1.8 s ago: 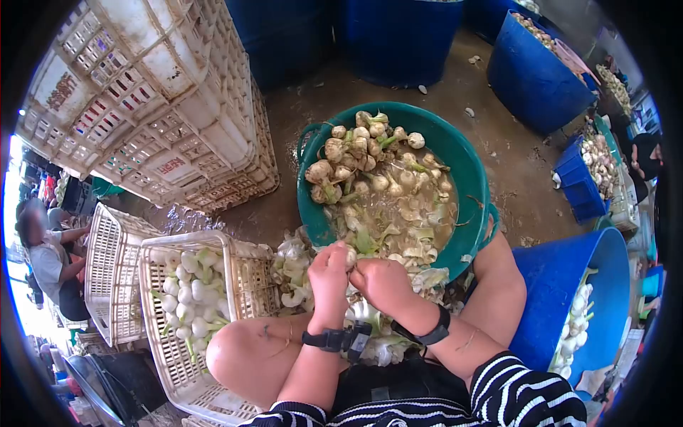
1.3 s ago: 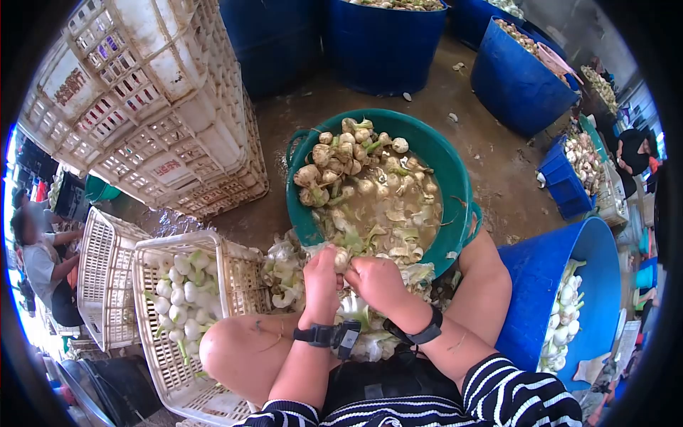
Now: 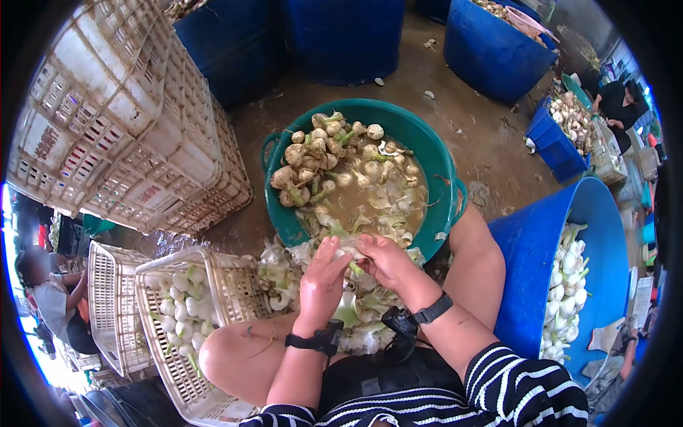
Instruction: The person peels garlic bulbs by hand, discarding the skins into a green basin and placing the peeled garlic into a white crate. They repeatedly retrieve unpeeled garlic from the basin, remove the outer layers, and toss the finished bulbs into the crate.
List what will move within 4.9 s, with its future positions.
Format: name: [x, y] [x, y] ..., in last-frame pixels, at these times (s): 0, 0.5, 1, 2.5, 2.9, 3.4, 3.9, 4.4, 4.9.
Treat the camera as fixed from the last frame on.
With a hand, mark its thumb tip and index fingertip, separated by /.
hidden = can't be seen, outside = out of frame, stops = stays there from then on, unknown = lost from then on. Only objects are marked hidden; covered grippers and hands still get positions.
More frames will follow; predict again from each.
garlic bulb with green stem: [348, 254] [360, 270] [313, 247] hidden hidden hidden hidden hidden hidden
garlic bulb with pale stem: hidden hidden hidden hidden [334, 196] [315, 270] [328, 270] [317, 254] [335, 246]
left hand: [340, 266]/[350, 254] [344, 265]/[343, 254] [302, 248]/[301, 244] [191, 305]/[202, 291] [276, 243]/[281, 240] [307, 253]/[317, 249] [339, 265]/[329, 250] [308, 254]/[306, 242] [291, 249]/[304, 246]
right hand: [356, 240]/[355, 246] [361, 251]/[355, 248] [377, 270]/[372, 260] [344, 206]/[345, 207] [334, 205]/[339, 197] [327, 270]/[334, 271] [339, 260]/[345, 260] [345, 259]/[341, 259] [348, 223]/[332, 232]

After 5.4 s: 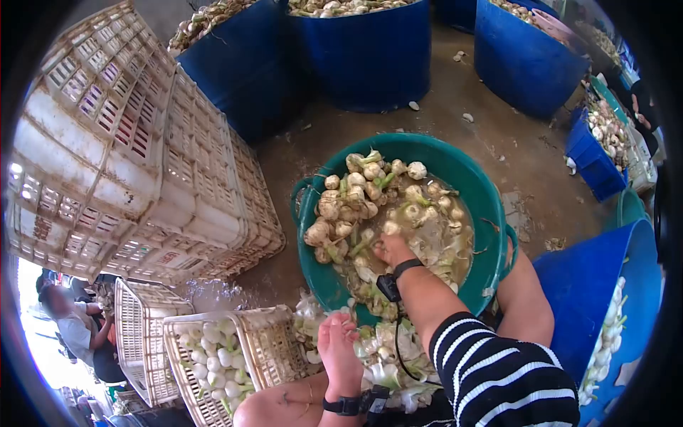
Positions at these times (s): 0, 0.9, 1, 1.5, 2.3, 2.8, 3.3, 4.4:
garlic bulb with short stem: [391, 228] [362, 351] [372, 356] [343, 331] [325, 340] hidden hidden hidden
left hand: [329, 318]/[337, 313] [361, 353]/[357, 323] [380, 361]/[366, 329] [318, 332]/[331, 322] [310, 339]/[325, 339] [267, 347]/[279, 342] [335, 313]/[338, 300] [345, 336]/[346, 323]
right hand: [383, 230]/[381, 237] [377, 341]/[375, 349] [383, 337]/[383, 340] [438, 339]/[426, 337] [387, 348]/[397, 332] [367, 243]/[367, 242] [357, 306]/[357, 291] [393, 350]/[390, 353]

